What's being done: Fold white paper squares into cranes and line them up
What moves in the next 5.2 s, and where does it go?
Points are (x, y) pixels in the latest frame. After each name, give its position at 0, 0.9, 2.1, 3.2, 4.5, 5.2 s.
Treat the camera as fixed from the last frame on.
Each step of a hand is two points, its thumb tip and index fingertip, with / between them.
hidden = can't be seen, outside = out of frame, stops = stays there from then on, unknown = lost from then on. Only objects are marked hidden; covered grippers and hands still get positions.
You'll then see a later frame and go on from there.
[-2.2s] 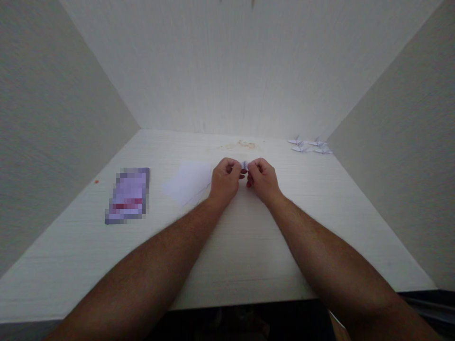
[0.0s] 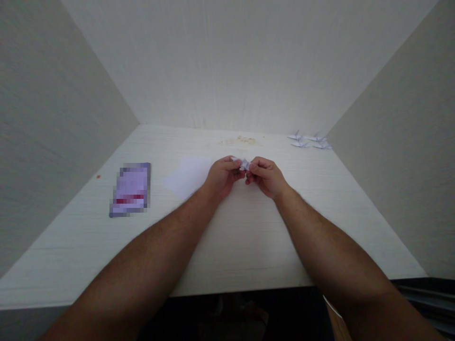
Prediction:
left hand: (243, 162)/(241, 165) (246, 167)/(245, 168) (246, 159)/(242, 163) (247, 165)/(244, 164) (245, 161)/(238, 160) (240, 159)/(231, 164)

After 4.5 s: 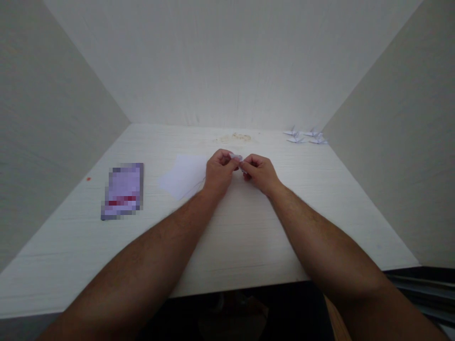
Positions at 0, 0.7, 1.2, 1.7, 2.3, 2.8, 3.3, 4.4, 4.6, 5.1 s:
white paper crane: (237, 158) (237, 162) (237, 161) (243, 157) (245, 159) (248, 162) (244, 160) (235, 148) (240, 150) (244, 153)
left hand: (240, 159)/(234, 158) (236, 157)/(226, 163) (236, 155)/(227, 161) (236, 158)/(231, 162) (238, 159)/(234, 163) (242, 162)/(241, 169) (238, 156)/(240, 163) (225, 149)/(223, 152) (231, 151)/(229, 152) (244, 157)/(239, 152)
right hand: (238, 162)/(244, 169) (237, 165)/(243, 170) (238, 164)/(244, 168) (250, 155)/(253, 160) (251, 156)/(254, 163) (252, 157)/(252, 164) (256, 158)/(255, 168) (265, 143)/(261, 158) (245, 155)/(254, 155) (247, 157)/(248, 161)

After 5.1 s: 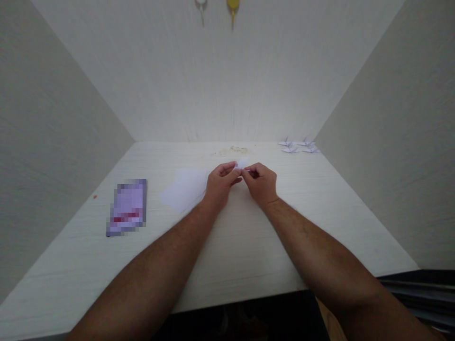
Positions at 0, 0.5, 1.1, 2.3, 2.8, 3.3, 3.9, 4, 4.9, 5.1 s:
white paper crane: (240, 166) (238, 168) (238, 167) (317, 156) (315, 154) stops
right hand: (243, 170)/(245, 173) (240, 174)/(240, 175) (239, 172)/(241, 175) (327, 158)/(325, 158) (323, 157)/(322, 158) stops

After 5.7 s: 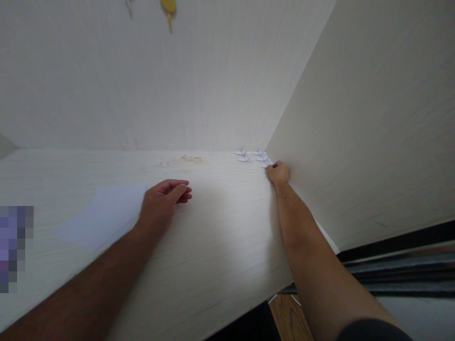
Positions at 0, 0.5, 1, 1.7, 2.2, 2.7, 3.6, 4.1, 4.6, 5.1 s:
white paper square: (105, 216) (105, 216) (105, 216) (105, 216) (105, 216) (105, 216) (118, 213) (122, 196) (162, 203) (167, 202)
left hand: (188, 185)/(187, 185) (188, 185)/(188, 184) (187, 187)/(187, 188) (175, 260)/(177, 264) (179, 239)/(180, 245) (172, 203)/(173, 208) (138, 206)/(98, 191) (125, 203)/(97, 171) (160, 198)/(153, 194) (160, 196)/(150, 201)
right hand: (271, 166)/(272, 168) (273, 169)/(273, 170) (256, 189)/(257, 193) (246, 224)/(247, 225) (224, 212)/(225, 215) unknown

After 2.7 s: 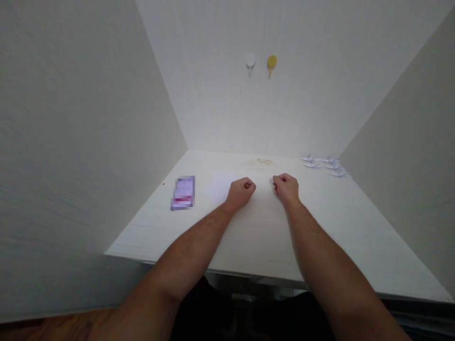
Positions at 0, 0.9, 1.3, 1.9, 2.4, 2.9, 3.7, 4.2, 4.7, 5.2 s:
white paper square: (220, 187) (226, 184) (230, 175) (253, 181) (255, 182) (254, 182) (251, 177) (255, 179) stops
left hand: (254, 185)/(254, 189) (233, 184)/(217, 171) (228, 180)/(220, 160) (250, 179)/(245, 177) (249, 179)/(242, 181) (249, 178)/(242, 180) (245, 176)/(239, 179) (248, 176)/(244, 179) (239, 170)/(244, 177) (243, 175)/(245, 178)

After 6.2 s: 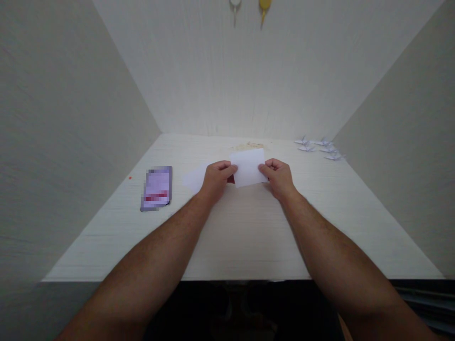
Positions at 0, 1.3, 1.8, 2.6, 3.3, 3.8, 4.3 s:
white paper square: (248, 168) (251, 164) (251, 165) (251, 165) (251, 166) (251, 179) (246, 185)
left hand: (239, 167)/(233, 172) (242, 167)/(240, 169) (242, 167)/(239, 172) (241, 167)/(240, 173) (240, 167)/(239, 175) (243, 174)/(240, 179) (243, 169)/(242, 164)
right hand: (259, 165)/(264, 169) (259, 163)/(264, 168) (260, 164)/(265, 169) (259, 164)/(264, 169) (259, 164)/(264, 167) (253, 175)/(256, 176) (249, 180)/(253, 183)

